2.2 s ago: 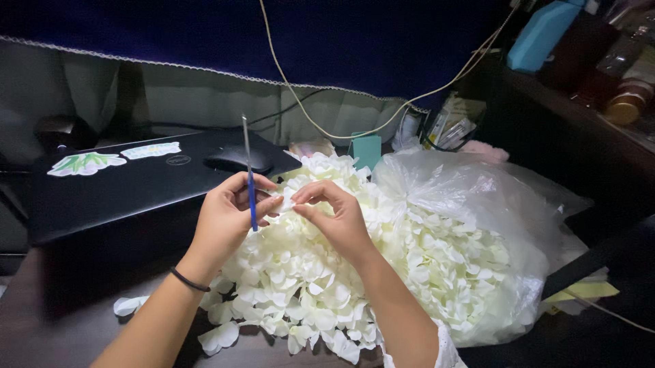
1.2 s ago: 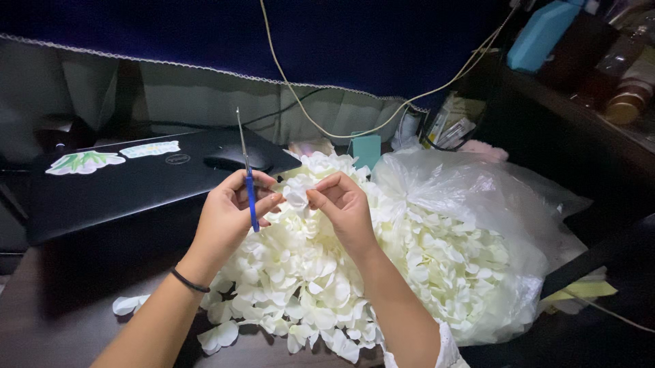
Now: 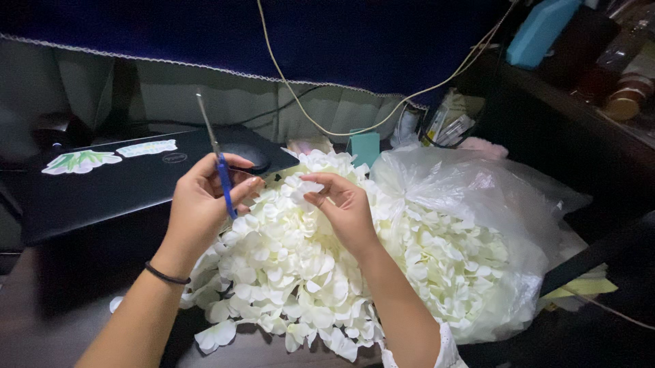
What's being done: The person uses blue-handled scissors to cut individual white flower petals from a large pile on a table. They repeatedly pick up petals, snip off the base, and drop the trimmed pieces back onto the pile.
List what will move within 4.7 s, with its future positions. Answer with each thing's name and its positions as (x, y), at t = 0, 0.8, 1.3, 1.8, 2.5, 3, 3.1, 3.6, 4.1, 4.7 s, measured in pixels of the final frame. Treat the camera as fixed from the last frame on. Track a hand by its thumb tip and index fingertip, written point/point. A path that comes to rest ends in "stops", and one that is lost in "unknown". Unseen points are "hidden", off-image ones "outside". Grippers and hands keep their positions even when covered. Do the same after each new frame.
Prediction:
blue-handled scissors: (220, 158) (219, 157) (222, 159) (227, 161) (238, 167) (251, 174) (249, 173) (251, 176) (265, 182) (236, 169)
white flower petal: (310, 188) (343, 173) (345, 169) hidden hidden hidden hidden hidden hidden hidden
white flower petal: hidden hidden hidden hidden (325, 191) (303, 192) (300, 193) (292, 197) (291, 198) (283, 204)
left hand: (257, 184)/(251, 167) (257, 182)/(249, 167) (257, 182)/(251, 167) (261, 185)/(255, 170) (269, 191)/(263, 176) (281, 200)/(274, 187) (279, 197)/(272, 184) (280, 199)/(273, 180) (287, 206)/(279, 183) (274, 194)/(266, 178)
right hand: (308, 196)/(304, 180) (335, 177)/(333, 176) (340, 172)/(348, 190) (316, 227)/(322, 208) (335, 180)/(332, 187) (314, 189)/(312, 191) (312, 191)/(312, 185) (290, 210)/(290, 185) (293, 217)/(290, 182) (294, 217)/(300, 203)

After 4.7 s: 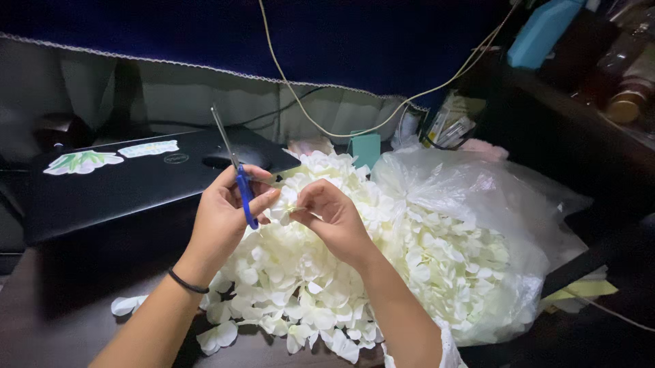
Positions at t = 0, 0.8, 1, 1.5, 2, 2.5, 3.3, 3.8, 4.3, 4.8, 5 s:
blue-handled scissors: (238, 170) (259, 178) (255, 176) (275, 186) (270, 182) (274, 191) (257, 184) (243, 173) (257, 181) (246, 174) (280, 202)
white flower petal: (286, 204) (295, 195) (295, 194) (292, 194) (294, 191) (293, 192) (296, 200) (287, 205) (290, 200) (288, 204) (295, 205)
left hand: (276, 195)/(269, 178) (287, 204)/(280, 186) (285, 202)/(277, 185) (288, 206)/(282, 187) (286, 203)/(280, 184) (292, 208)/(283, 186) (288, 207)/(280, 184) (279, 197)/(270, 171) (283, 203)/(277, 181) (281, 202)/(274, 176) (285, 215)/(286, 185)
right hand: (296, 218)/(302, 204) (297, 212)/(301, 197) (297, 210)/(304, 190) (302, 204)/(301, 201) (306, 199)/(307, 196) (300, 205)/(307, 189) (297, 209)/(298, 204) (298, 211)/(293, 208) (295, 210)/(296, 209) (307, 203)/(296, 214) (302, 204)/(294, 211)

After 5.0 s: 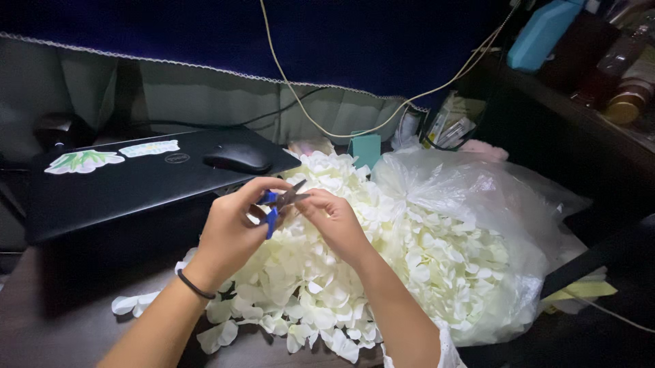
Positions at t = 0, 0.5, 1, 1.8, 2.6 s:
blue-handled scissors: (280, 201) (244, 173) (270, 184) (285, 201) (282, 203)
white flower petal: (295, 204) (285, 201) (295, 201) (334, 175) (335, 173)
left hand: (285, 214)/(286, 184) (279, 197)/(273, 172) (292, 215)/(286, 181) (271, 225)/(259, 206) (277, 227)/(260, 213)
right hand: (302, 204)/(294, 210) (288, 223)/(292, 217) (303, 206)/(306, 205) (334, 183)/(336, 179) (333, 185)/(336, 183)

